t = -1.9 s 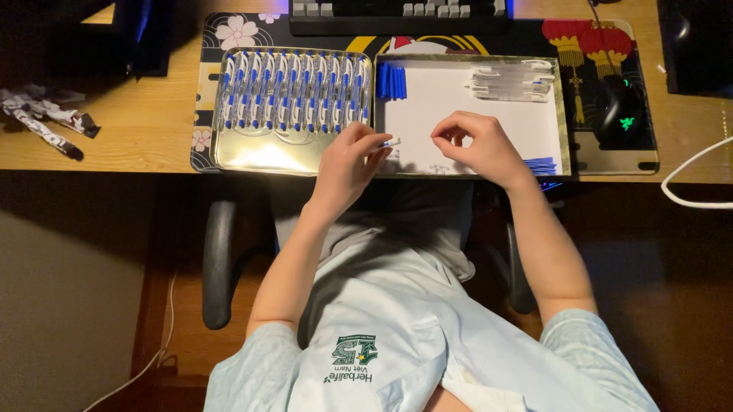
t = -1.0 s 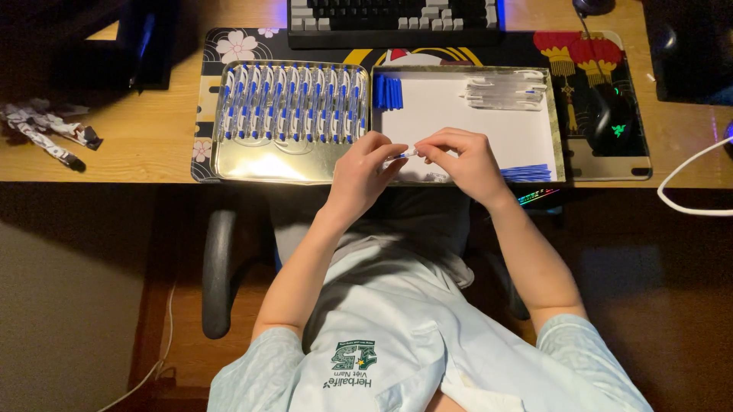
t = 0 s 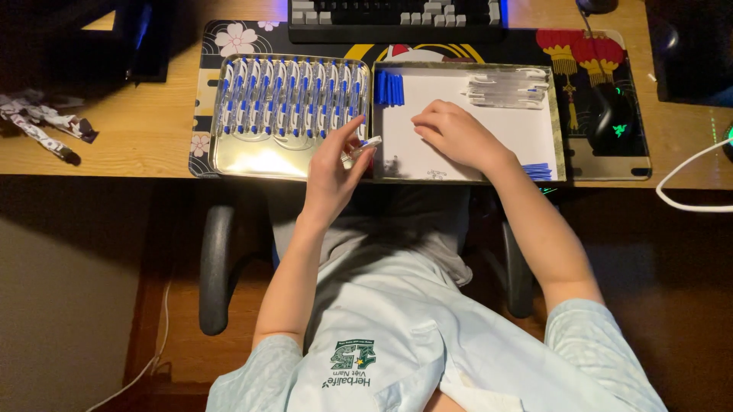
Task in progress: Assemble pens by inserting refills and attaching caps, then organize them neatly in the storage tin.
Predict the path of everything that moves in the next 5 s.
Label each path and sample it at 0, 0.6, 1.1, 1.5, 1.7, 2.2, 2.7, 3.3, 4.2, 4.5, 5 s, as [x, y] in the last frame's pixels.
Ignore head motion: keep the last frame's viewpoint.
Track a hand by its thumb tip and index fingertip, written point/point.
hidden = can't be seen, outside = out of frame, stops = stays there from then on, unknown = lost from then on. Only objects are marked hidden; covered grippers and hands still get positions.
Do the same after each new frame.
clear pen barrel with white clip: [361, 150] [364, 153] [363, 151] [356, 151] [363, 153] [400, 160] [396, 158] [395, 159] [365, 155] stops
thin blue ink refill: hidden [510, 169] [506, 157] [494, 128] [485, 120] [469, 138] [457, 143] [452, 143] hidden hidden hidden
left hand: [372, 151]/[362, 117] [379, 155]/[379, 137] [377, 151]/[377, 130] [367, 147]/[374, 126] [376, 151]/[384, 131] [419, 160]/[417, 152] [417, 157]/[415, 151] [418, 158]/[416, 151] [376, 152]/[374, 122] [378, 156]/[379, 129] [379, 156]/[385, 138]
right hand: [418, 130]/[416, 126] [493, 166]/[494, 162] [494, 156]/[493, 154] [481, 108]/[471, 99] [467, 112]/[474, 90] [449, 140]/[443, 133] [444, 142]/[429, 145] [436, 148]/[435, 140] [423, 114]/[404, 104] [411, 103]/[401, 101] [416, 96]/[412, 102]

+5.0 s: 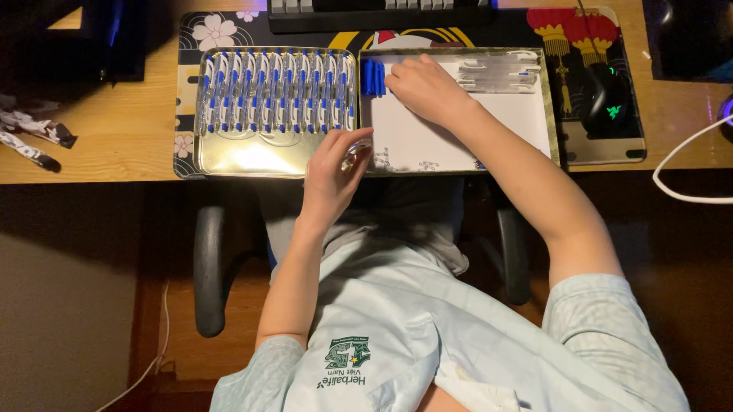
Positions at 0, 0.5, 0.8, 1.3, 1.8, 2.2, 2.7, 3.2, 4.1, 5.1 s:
clear pen barrel with white clip: [354, 154] [353, 155] [362, 158] [383, 186] [386, 185] [386, 180] [384, 182] [384, 182] [385, 186] [384, 190]
blue pen cap piece: [387, 78] [410, 97] [430, 114] [435, 166] [420, 174] [420, 171] [417, 171] [413, 171] [412, 176] [410, 179]
left hand: [367, 151]/[372, 133] [363, 154]/[370, 138] [382, 153]/[385, 142] [401, 185]/[407, 177] [402, 186]/[406, 176] [400, 179]/[402, 169] [401, 179]/[403, 173] [402, 178]/[404, 170] [404, 182]/[406, 174] [404, 185]/[409, 171]
right hand: [405, 86]/[402, 92] [398, 79]/[396, 78] [419, 117]/[409, 103] [433, 163]/[424, 162] [414, 175]/[412, 171] [421, 168]/[418, 165] [410, 174]/[409, 165] [424, 164]/[424, 161] [416, 176]/[416, 170] outside

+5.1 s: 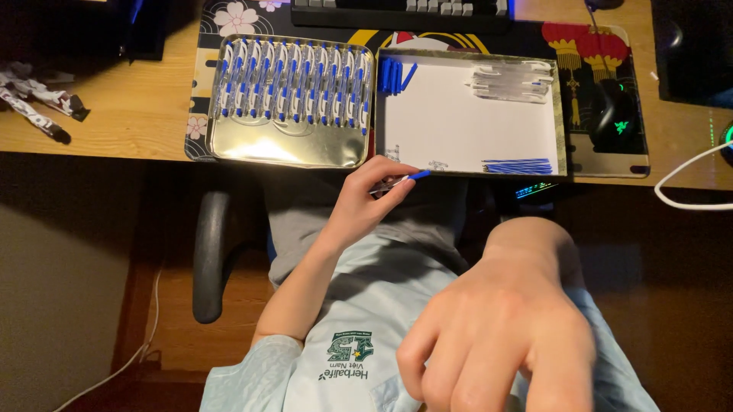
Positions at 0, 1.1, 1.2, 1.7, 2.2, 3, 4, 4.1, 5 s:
clear pen barrel with white clip: [392, 184] [389, 208] [389, 212] [398, 199] [398, 189] [386, 183] [346, 157] [317, 147] [223, 79]
blue pen cap piece: [419, 175] hidden hidden [417, 196] [362, 159] [359, 162] hidden hidden hidden
left hand: [412, 181]/[418, 168] [415, 213]/[402, 215] [415, 214]/[403, 214] [416, 205]/[422, 190] [378, 166]/[363, 145] [381, 172]/[395, 165] [333, 150]/[306, 129] [304, 142]/[271, 125] [219, 63]/[219, 60]
right hand: [506, 402]/[473, 407] [383, 244]/[356, 181] [382, 252]/[352, 189] [410, 227]/[382, 161] [424, 195]/[410, 180] [413, 207]/[395, 200] [427, 181]/[415, 164] [428, 181]/[416, 166] [451, 177]/[440, 167]

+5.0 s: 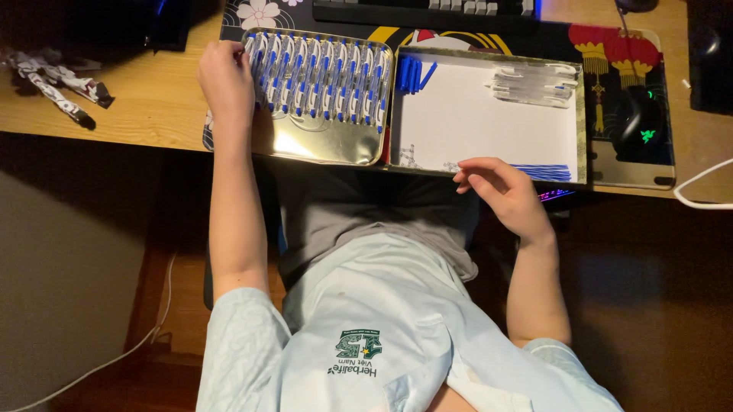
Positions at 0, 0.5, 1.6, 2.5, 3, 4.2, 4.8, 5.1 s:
clear pen barrel with white clip: hidden hidden [532, 103] [525, 105] [520, 111] [401, 170] [388, 155] [390, 156]
left hand: [244, 54]/[244, 51] [247, 51]/[246, 52] [269, 54]/[265, 44] [321, 127]/[330, 116] [333, 132]/[342, 122] [399, 185]/[397, 167] [375, 172]/[397, 145] [376, 174]/[398, 148]
right hand: [471, 179]/[460, 168] [469, 186]/[458, 177] [497, 176]/[501, 175] [514, 122]/[517, 108] [516, 117]/[516, 108] [420, 170]/[413, 161] [408, 161]/[406, 153] [408, 161]/[408, 155]

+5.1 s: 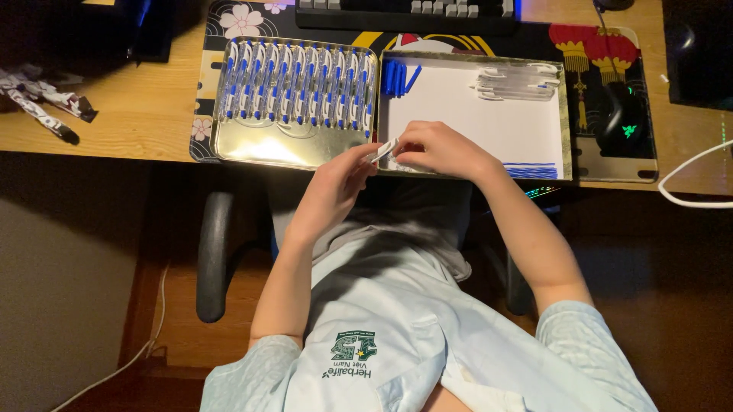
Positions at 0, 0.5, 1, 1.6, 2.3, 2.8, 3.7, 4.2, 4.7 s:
clear pen barrel with white clip: [378, 154] [371, 155] [383, 163] [386, 164] [382, 159] [379, 157] [369, 153] [372, 157] [388, 175]
thin blue ink refill: hidden hidden hidden hidden hidden [518, 166] [521, 133] [489, 124] [456, 154]
left hand: [365, 174]/[385, 146] [371, 166]/[378, 145] [388, 168]/[387, 161] [390, 169]/[394, 160] [385, 165]/[387, 158] [384, 164]/[385, 154] [377, 160]/[378, 147] [382, 162]/[387, 151] [399, 178]/[415, 158]
right hand: [397, 159]/[397, 153] [418, 150]/[422, 148] [416, 153]/[408, 150] [411, 149]/[405, 150] [479, 97]/[475, 86] [506, 161]/[506, 157] [511, 133]/[507, 127] [501, 124]/[477, 117] [442, 162]/[438, 154]

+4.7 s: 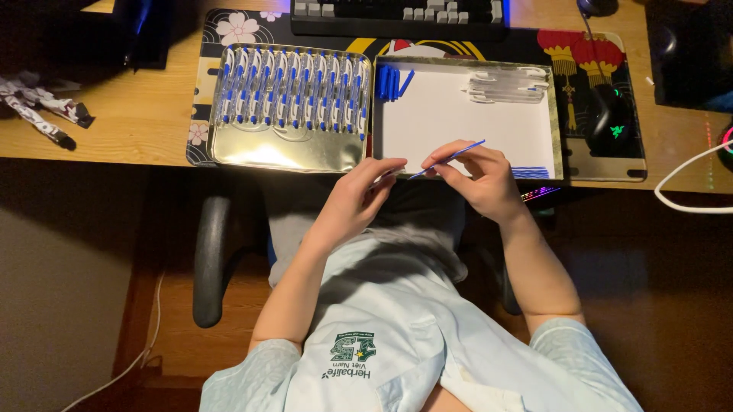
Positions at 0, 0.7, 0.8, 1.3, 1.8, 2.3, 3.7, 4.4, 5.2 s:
clear pen barrel with white clip: [380, 180] [382, 181] [381, 180] [374, 174] [375, 175] [395, 187] [398, 191] [393, 199] [381, 205]
thin blue ink refill: [447, 159] [444, 152] [433, 154] hidden hidden hidden hidden hidden hidden
blue pen cap piece: [407, 84] [407, 84] [407, 84] [407, 84] [430, 116] [468, 166] [436, 183] [424, 193] hidden
left hand: [391, 183]/[406, 163] [391, 183]/[408, 166] [391, 180]/[408, 163] [382, 178]/[389, 163] [385, 179]/[391, 163] [403, 188]/[419, 171] [420, 189]/[421, 184] [420, 201]/[408, 195] [419, 221]/[411, 212]
right hand: [433, 167]/[428, 159] [430, 159]/[433, 156] [424, 158]/[415, 156] [425, 93]/[412, 93] [448, 111]/[451, 121] [448, 178]/[457, 165] [429, 185]/[431, 180] [420, 198]/[421, 195] [420, 216]/[422, 211]

